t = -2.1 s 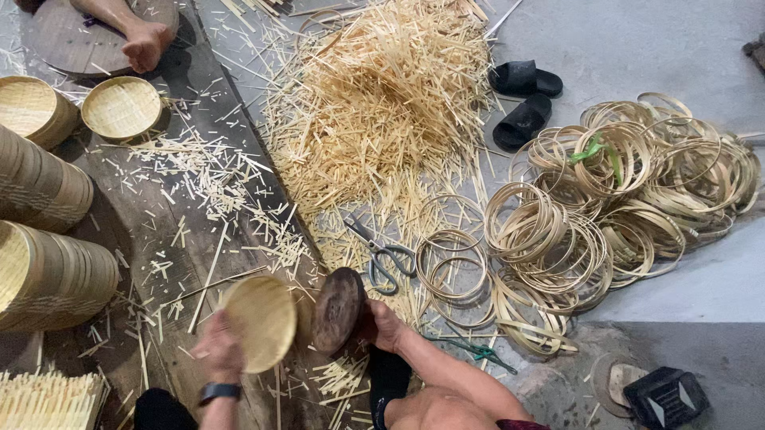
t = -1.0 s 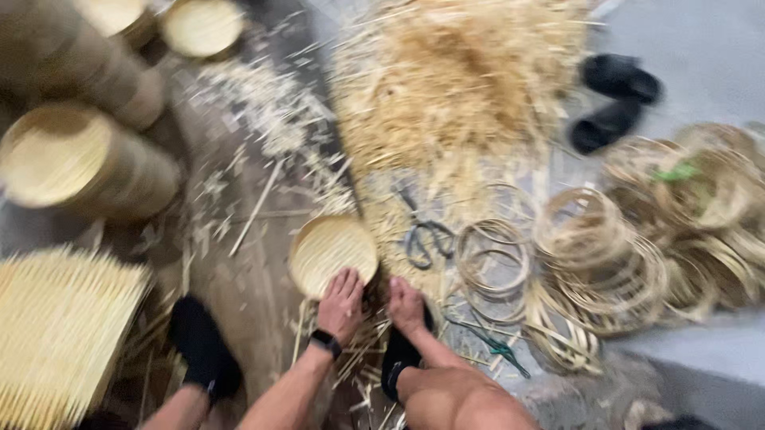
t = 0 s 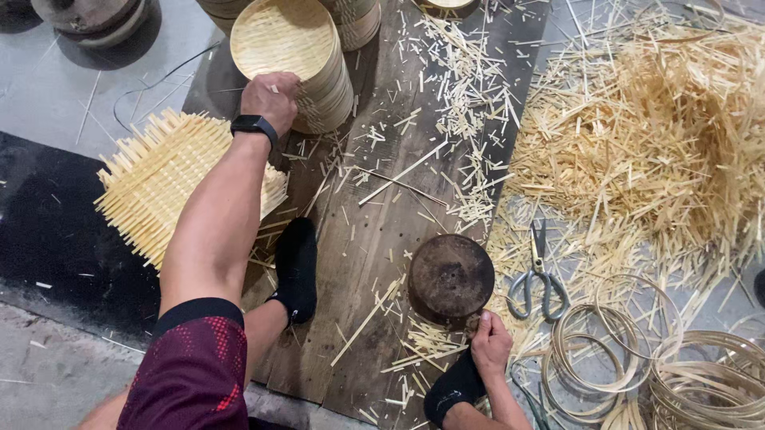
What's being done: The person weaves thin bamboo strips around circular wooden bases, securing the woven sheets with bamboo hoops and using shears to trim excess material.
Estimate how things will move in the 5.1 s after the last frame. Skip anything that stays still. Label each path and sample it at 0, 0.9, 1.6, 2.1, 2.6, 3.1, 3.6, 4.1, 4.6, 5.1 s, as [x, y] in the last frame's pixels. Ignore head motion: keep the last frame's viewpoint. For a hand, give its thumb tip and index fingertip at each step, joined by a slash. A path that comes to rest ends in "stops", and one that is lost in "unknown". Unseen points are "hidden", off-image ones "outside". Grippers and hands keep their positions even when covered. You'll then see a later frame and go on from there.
round woven bamboo tray: [282, 39] [305, 79] stops
dark round wooden mold: [452, 276] [428, 267] hidden hidden hidden hidden hidden hidden hidden hidden
woven bamboo sheet: [177, 182] [191, 187] [437, 274] [425, 270] [449, 275] stops
thin bamboo hoop: hidden hidden hidden hidden [638, 386] [555, 319] [490, 393] [490, 235] [475, 288] [457, 252]
left hand: [287, 92]/[296, 86] [227, 216]/[227, 215] [406, 280]/[393, 256] [398, 264]/[384, 248] [439, 263]/[431, 245] [517, 288]/[532, 283] [464, 244]/[450, 302] [408, 207]/[424, 220] [432, 221]/[423, 240] [412, 227]/[413, 226]
right hand: [484, 313]/[478, 314] [443, 313]/[433, 324] [472, 295]/[474, 290] [509, 296]/[517, 293] [610, 335]/[612, 333] [562, 332]/[583, 311] [471, 313]/[476, 315] [580, 263]/[541, 267] [550, 259]/[557, 296] [505, 273]/[509, 269]

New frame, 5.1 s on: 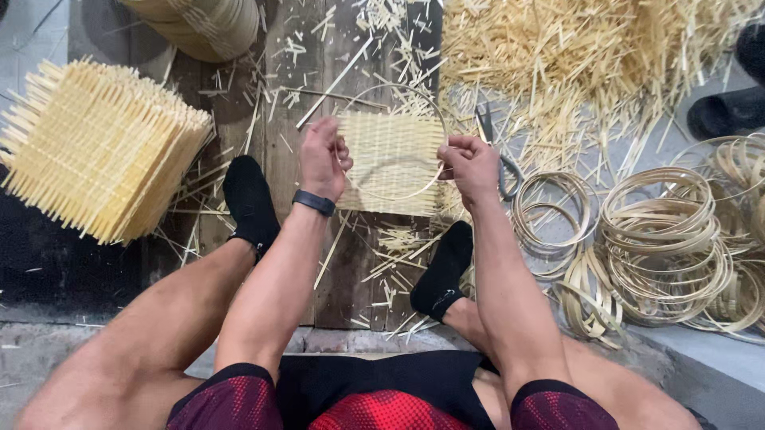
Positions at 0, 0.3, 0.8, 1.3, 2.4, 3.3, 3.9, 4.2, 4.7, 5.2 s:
woven bamboo sheet: [390, 162] [390, 162] [390, 162] [390, 162] [405, 163] [396, 172] [388, 189] [386, 188] [390, 181] [391, 178]
thin bamboo hoop: [390, 141] [388, 165] [384, 168] [385, 172] [399, 173] [395, 176] [385, 191] [383, 192] [387, 184] [389, 181]
gray-handled metal shears: [493, 146] [493, 146] [493, 146] [493, 146] [493, 146] [493, 146] [489, 158] [476, 167] [463, 192] [449, 193]
left hand: [336, 126]/[337, 125] [345, 159]/[343, 155] [341, 167]/[335, 158] [342, 171]/[334, 162] [392, 132]/[395, 127] [390, 133]/[387, 134] [380, 237]/[389, 224] [406, 214]/[391, 171] [402, 219]/[415, 174] [405, 209]/[406, 161]
right hand: [442, 149]/[445, 144] [430, 164]/[434, 160] [426, 166]/[430, 162] [426, 169]/[433, 164] [365, 216]/[368, 178] [424, 116]/[417, 124] [490, 197]/[500, 189] [473, 203]/[490, 187] [454, 210]/[469, 213] [438, 211]/[448, 227]

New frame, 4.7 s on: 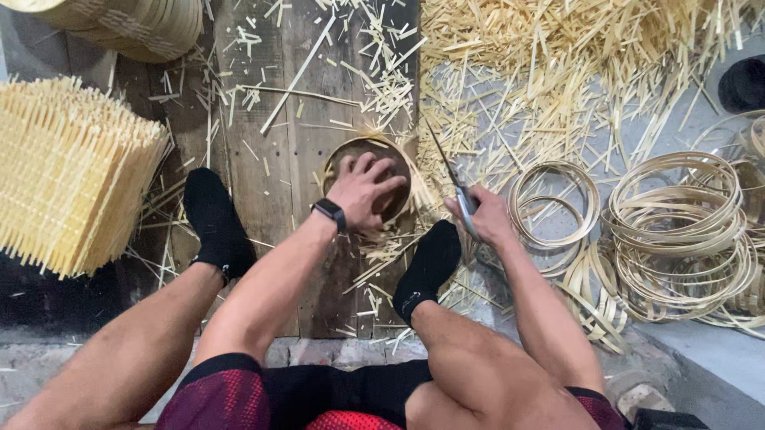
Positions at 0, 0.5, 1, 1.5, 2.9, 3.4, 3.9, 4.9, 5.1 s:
gray-handled metal shears: [457, 185] [435, 193] [439, 177] [442, 171] [437, 171] [434, 168] [428, 166] [433, 170] [435, 172]
left hand: [385, 219]/[398, 169] [389, 207]/[387, 154] [386, 216]/[396, 167] [387, 222]/[389, 162] [391, 210]/[376, 152] [389, 212]/[395, 166] [371, 219]/[402, 184] [382, 217]/[399, 180] [373, 219]/[397, 188]
right hand: [447, 205]/[464, 207] [425, 211]/[437, 228] [457, 191]/[472, 182] [458, 183]/[473, 178] [447, 186]/[467, 170] [440, 187]/[462, 171] [450, 184]/[462, 172] stops

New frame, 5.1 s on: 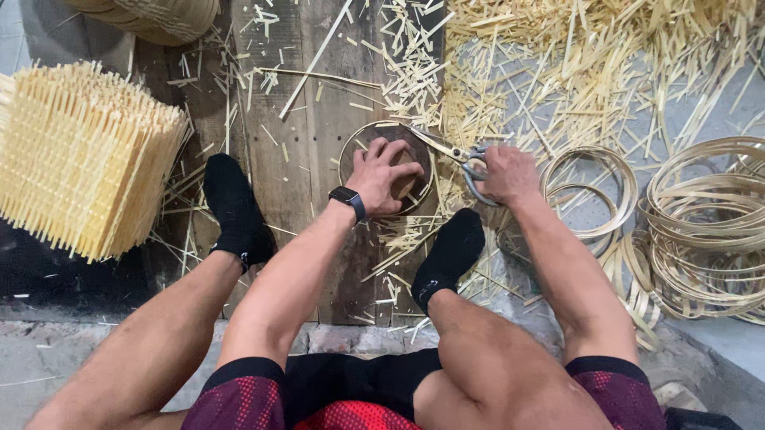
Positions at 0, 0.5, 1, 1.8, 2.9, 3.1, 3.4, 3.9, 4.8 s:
dark round wooden mold: [386, 168] [387, 170] [398, 184] [393, 179] [423, 168] [424, 178] [453, 190] [439, 194] [423, 180]
woven bamboo sheet: hidden hidden hidden hidden [414, 158] [398, 156] [364, 140] [360, 130] hidden
thin bamboo hoop: [386, 168] [388, 170] [397, 184] [392, 179] [416, 160] [398, 156] [364, 140] [360, 130] hidden
gray-handled metal shears: [460, 156] [478, 143] [528, 113] stops
left hand: [394, 205]/[418, 173] [401, 195]/[417, 169] [416, 139]/[409, 135] [358, 164]/[352, 162] [404, 179]/[398, 149] [375, 147]/[382, 136] [326, 105]/[329, 124] [392, 174]/[394, 155] unknown
right hand: [474, 175]/[491, 158] [489, 163]/[506, 167] [436, 177]/[441, 178] [434, 188]/[440, 188] [413, 183]/[439, 155] [433, 192]/[439, 157] [481, 202]/[462, 184] [465, 204]/[458, 199] [453, 192]/[454, 198]

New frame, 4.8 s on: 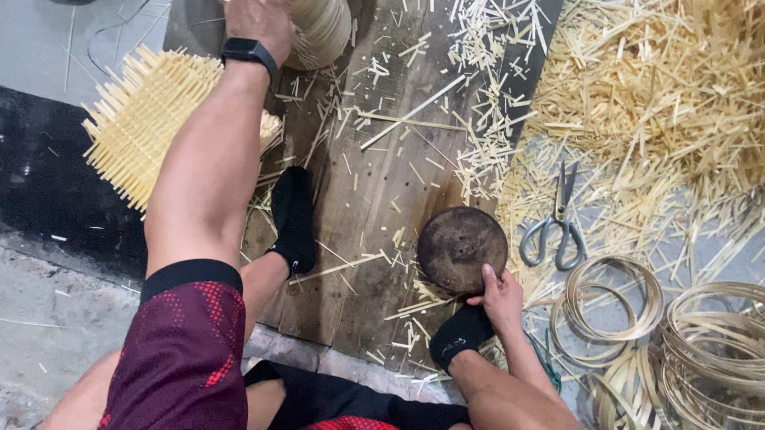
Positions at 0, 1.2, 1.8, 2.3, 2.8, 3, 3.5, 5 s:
dark round wooden mold: [463, 248] [452, 201] [452, 201] [452, 201] [452, 201] [452, 201] [452, 201] hidden
woven bamboo sheet: [155, 125] [181, 129] [223, 111] hidden hidden hidden [218, 148] [449, 201]
right hand: [486, 267]/[483, 272] [478, 231]/[465, 239] [475, 244]/[466, 246] [467, 247]/[460, 247] [466, 245]/[459, 245] [463, 244]/[457, 245] [475, 245]/[469, 245] [483, 223]/[489, 217]

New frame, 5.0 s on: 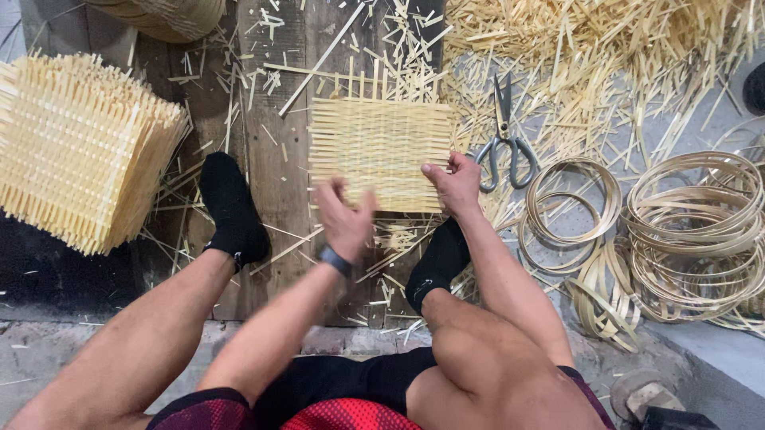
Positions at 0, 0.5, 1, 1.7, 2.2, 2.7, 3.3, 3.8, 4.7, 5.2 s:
thin bamboo hoop: hidden hidden [587, 203] [596, 196] [507, 170] [458, 244] [448, 238] [431, 179] [383, 145] [381, 151]
left hand: [365, 186]/[340, 182] [371, 208]/[370, 209] [367, 206]/[366, 207] [422, 263]/[416, 260] [463, 116]/[468, 127] [429, 140]/[445, 171] [416, 126]/[428, 186] [382, 121]/[384, 144] [301, 129]/[322, 114] [334, 150]/[330, 141]
right hand: [424, 167]/[430, 159] [423, 167]/[430, 159] [443, 166]/[456, 159] [558, 209]/[559, 208] [484, 243]/[490, 224] [454, 190]/[452, 180] [429, 186]/[436, 172] [506, 149]/[486, 164] [450, 147]/[454, 135] [431, 152]/[436, 141]

